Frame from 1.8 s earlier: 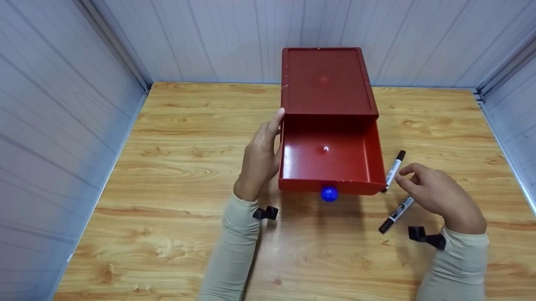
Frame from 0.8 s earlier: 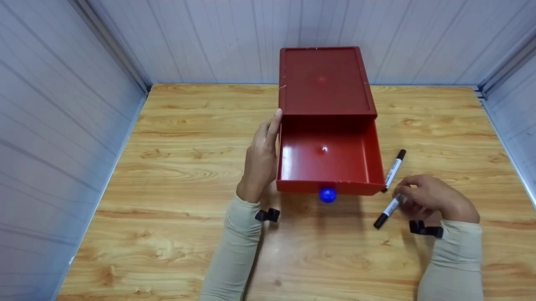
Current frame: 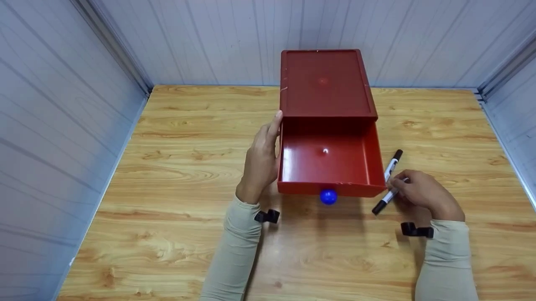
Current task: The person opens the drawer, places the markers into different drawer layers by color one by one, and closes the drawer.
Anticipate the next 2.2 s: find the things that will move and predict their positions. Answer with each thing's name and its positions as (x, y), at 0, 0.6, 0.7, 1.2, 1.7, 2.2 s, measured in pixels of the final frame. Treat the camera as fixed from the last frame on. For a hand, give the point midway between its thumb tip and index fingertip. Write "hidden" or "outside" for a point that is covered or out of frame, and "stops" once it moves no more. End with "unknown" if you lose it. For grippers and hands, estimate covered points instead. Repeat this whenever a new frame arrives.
white marker with black cap: (390, 196) (396, 184) (396, 183) (402, 170) (405, 159) (408, 153)
right hand: (388, 182) (394, 172) (395, 171) (401, 160) (406, 150) (409, 145)

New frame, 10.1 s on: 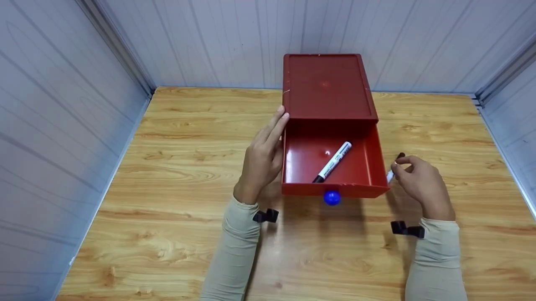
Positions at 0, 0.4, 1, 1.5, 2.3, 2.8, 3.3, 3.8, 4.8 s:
right hand: (391, 162) (388, 165) (386, 168) (383, 170) (380, 171) (380, 174) (382, 174) (382, 171) (387, 162)

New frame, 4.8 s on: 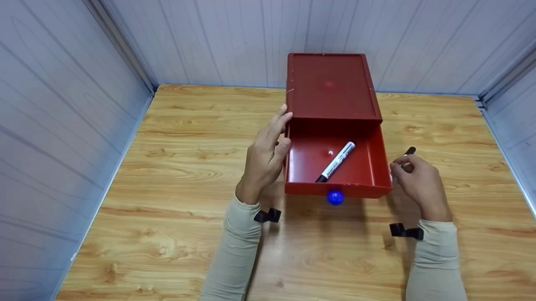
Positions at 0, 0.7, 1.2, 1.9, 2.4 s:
white marker with black cap: (400, 166) (406, 156) (407, 148) (411, 133) (397, 124)
right hand: (390, 162) (397, 152) (401, 145) (404, 131) (389, 126)

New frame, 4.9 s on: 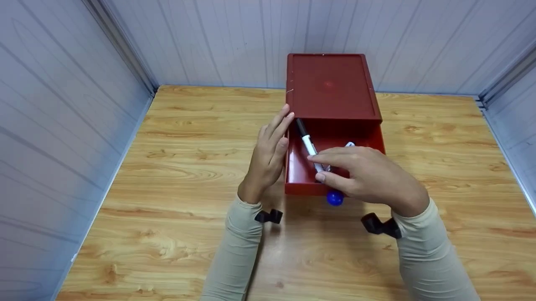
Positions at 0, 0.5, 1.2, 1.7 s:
white marker with black cap: (312, 150) (308, 157) (307, 161) (307, 161)
right hand: (311, 167) (309, 160) (324, 159) (347, 162)

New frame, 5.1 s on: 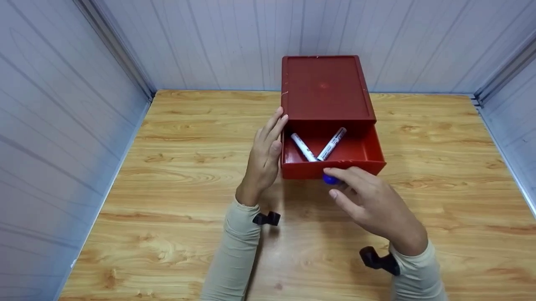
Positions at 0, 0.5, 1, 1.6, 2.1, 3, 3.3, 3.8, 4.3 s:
red plastic drawer with blue knob: (331, 149) (330, 146) (329, 142) (328, 138) (328, 134) stops
right hand: (325, 182) (322, 174) (324, 163) (331, 161) (325, 161) (325, 161) (324, 164) stops

